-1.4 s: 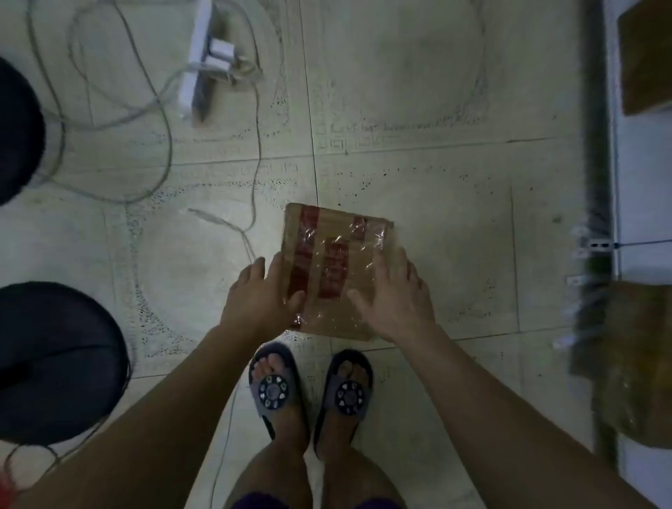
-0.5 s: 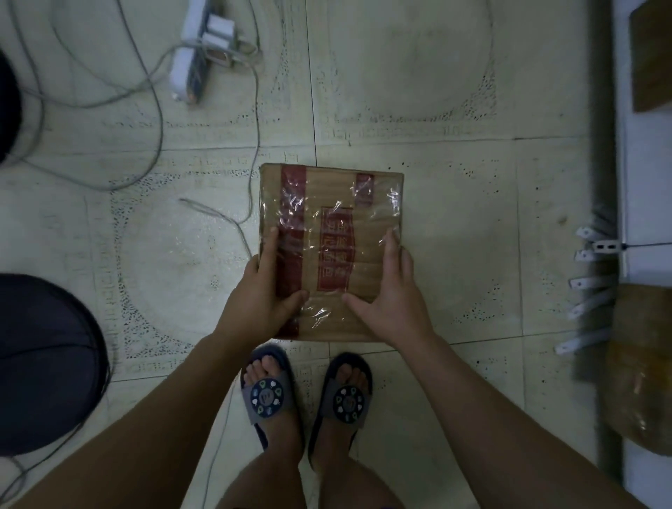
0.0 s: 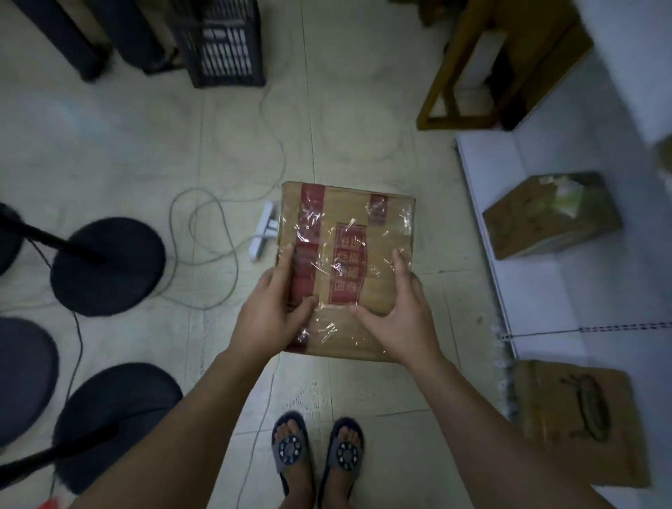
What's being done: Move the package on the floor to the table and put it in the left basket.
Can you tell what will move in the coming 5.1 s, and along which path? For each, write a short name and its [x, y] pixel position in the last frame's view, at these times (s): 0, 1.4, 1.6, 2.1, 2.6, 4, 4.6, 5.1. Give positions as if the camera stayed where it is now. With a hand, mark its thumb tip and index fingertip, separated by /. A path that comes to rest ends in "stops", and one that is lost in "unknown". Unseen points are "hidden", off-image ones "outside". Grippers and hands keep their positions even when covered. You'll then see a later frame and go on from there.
flat taped package with red print: [344, 270] hidden hidden outside outside outside outside outside

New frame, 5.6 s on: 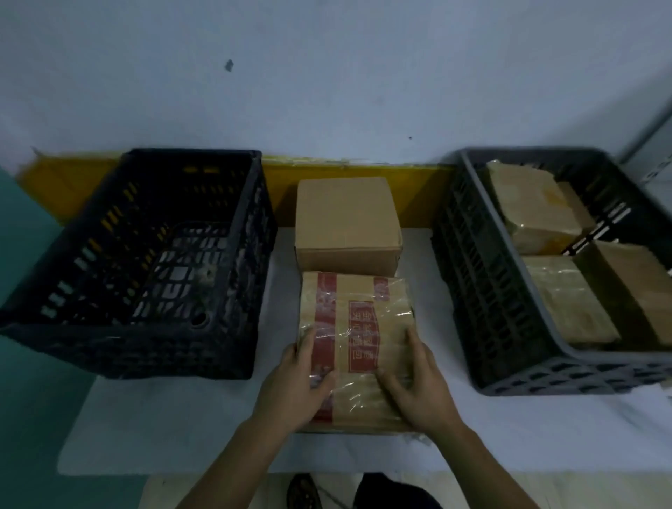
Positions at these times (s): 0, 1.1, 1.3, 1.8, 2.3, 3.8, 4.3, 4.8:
flat taped package with red print: [357, 349] [341, 327] [340, 329] [353, 326] [349, 325] [379, 260] [204, 164] [128, 181]
left hand: [337, 372]/[312, 322] [349, 326]/[333, 308] [336, 333]/[330, 314] [339, 327]/[326, 298] [334, 332]/[323, 298] [326, 281]/[302, 231] [170, 197]/[118, 145] [126, 236]/[98, 171]
right hand: [378, 370]/[412, 326] [352, 345]/[384, 301] [350, 343]/[384, 306] [369, 337]/[384, 316] [375, 344]/[390, 319] [399, 319]/[452, 238] [223, 256]/[269, 158] [145, 262]/[185, 173]

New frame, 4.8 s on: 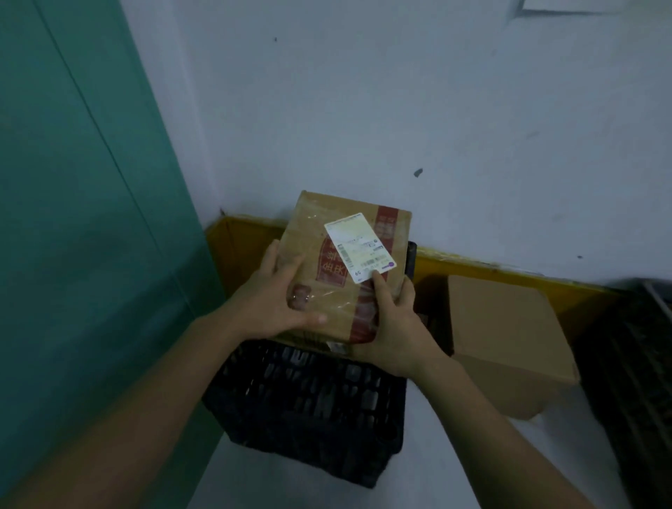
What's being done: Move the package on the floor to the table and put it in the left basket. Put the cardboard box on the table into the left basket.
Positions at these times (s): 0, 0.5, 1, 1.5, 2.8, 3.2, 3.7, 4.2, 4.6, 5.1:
flat taped package with red print: [343, 273] [334, 302] [332, 309] [332, 308] [340, 316] stops
large plain cardboard box with white label: [509, 344] [509, 344] [509, 344] [509, 344] [503, 340] [524, 369] [535, 367] [514, 375] [524, 377] [542, 371]
left hand: [328, 322]/[301, 251] [308, 361]/[312, 297] [304, 367]/[311, 313] [311, 362]/[313, 306] [479, 361]/[452, 329] [503, 387]/[454, 344] [537, 363]/[476, 340] [462, 374]/[455, 337] [490, 384]/[464, 347] [512, 357]/[481, 344]
right hand: [336, 350]/[380, 267] [325, 360]/[362, 302] [327, 366]/[359, 316] [330, 361]/[360, 314] [523, 371]/[539, 352] [559, 394]/[586, 386] [555, 393]/[543, 374] [549, 401]/[562, 381] [560, 396]/[581, 376] [548, 394]/[535, 379]

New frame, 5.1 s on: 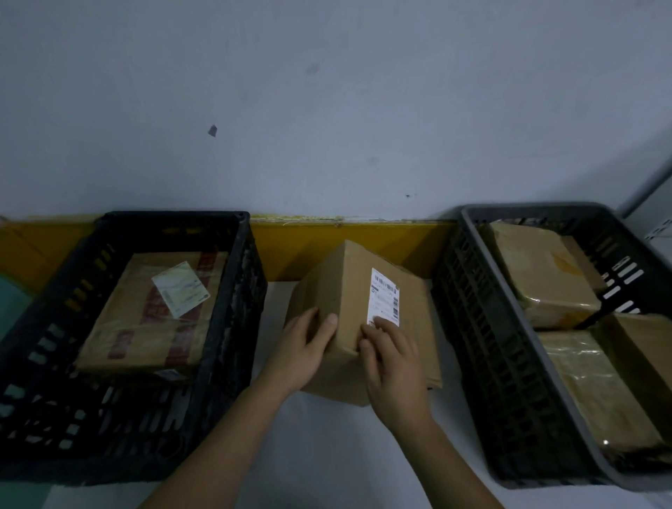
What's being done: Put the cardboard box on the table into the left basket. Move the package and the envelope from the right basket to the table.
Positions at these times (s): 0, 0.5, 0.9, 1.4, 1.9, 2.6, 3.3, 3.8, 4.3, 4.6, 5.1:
large plain cardboard box with white label: [360, 323] [354, 332] [357, 334] [334, 227] [132, 197] [149, 248] [145, 244] stops
small box with orange tape patch: [543, 273] [543, 273] [543, 273] [543, 273] [543, 273] [543, 273] [543, 273] [543, 273] [543, 273] [543, 273] [528, 268]
narrow brown taped box: [638, 362] [638, 362] [638, 362] [638, 362] [638, 362] [638, 362] [638, 362] [638, 362] [638, 362] [638, 362] [664, 380]
left hand: [334, 316]/[320, 306] [305, 345]/[301, 313] [328, 354]/[304, 312] [288, 270]/[233, 225] [6, 213]/outside [85, 266]/[33, 217] [91, 246]/[58, 201] [280, 282]/[262, 225] [524, 379]/[488, 310] [581, 383]/[549, 322] [574, 310]/[531, 271]
right hand: [366, 345]/[363, 330] [385, 357]/[410, 325] [386, 356]/[412, 323] [376, 271]/[416, 222] [150, 253]/[189, 165] [152, 277]/[173, 217] [142, 272]/[189, 225] [298, 329]/[343, 284] [585, 428]/[610, 383] [652, 416]/[671, 384] [610, 339]/[628, 314]

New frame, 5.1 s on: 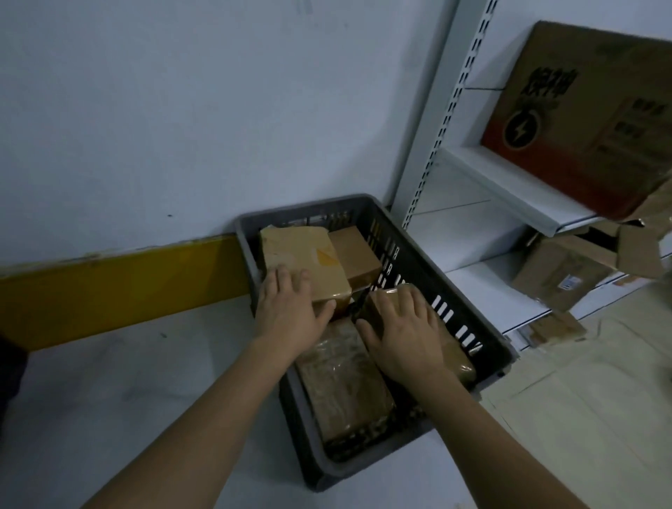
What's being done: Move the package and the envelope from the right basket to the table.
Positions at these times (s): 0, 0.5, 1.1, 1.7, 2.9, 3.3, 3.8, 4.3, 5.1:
small box with orange tape patch: [304, 265] [296, 263] [311, 246] [96, 275] [33, 378] [43, 368] [36, 374] stops
narrow brown taped box: [420, 336] [402, 341] [422, 303] [255, 270] [131, 348] [127, 340] [118, 344] stops
left hand: [334, 299]/[302, 270] [360, 280]/[300, 255] [368, 261]/[304, 233] [176, 292]/[64, 262] [91, 385]/[37, 367] [90, 383]/[59, 363] [64, 353]/[35, 342] [172, 298]/[145, 268] [325, 338]/[304, 304]
right hand: [358, 319]/[377, 290] [377, 331]/[394, 297] [407, 311]/[411, 259] [213, 278]/[246, 216] [88, 362]/[131, 326] [90, 349]/[128, 319] [91, 336]/[123, 302] [193, 296]/[225, 257] [347, 378]/[334, 328]

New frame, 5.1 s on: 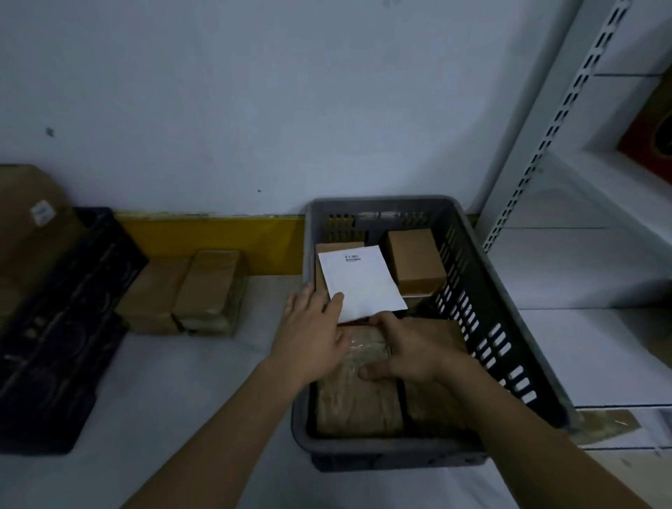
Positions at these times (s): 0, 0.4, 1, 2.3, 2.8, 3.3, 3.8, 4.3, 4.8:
pale package wrapped in glossy tape: [357, 381] [381, 352] [325, 269] [286, 272] [283, 274] [220, 280] [89, 366] [117, 388] [123, 385]
white padded envelope: [360, 283] [360, 283] [360, 283] [362, 275] [351, 277] [344, 202] [208, 319] [200, 379] [203, 384]
left hand: [349, 329]/[341, 292] [364, 316]/[340, 284] [305, 247]/[288, 225] [258, 251]/[247, 245] [250, 258]/[254, 255] [190, 260]/[196, 251] [67, 337]/[78, 323] [106, 366]/[108, 353] [148, 387]/[137, 357]
right hand: [361, 375]/[368, 325] [392, 339]/[392, 301] [410, 291]/[419, 283] [337, 311]/[333, 296] [356, 290]/[381, 269] [380, 219]/[374, 197] [240, 336]/[241, 305] [220, 396]/[230, 369] [189, 415]/[228, 378]

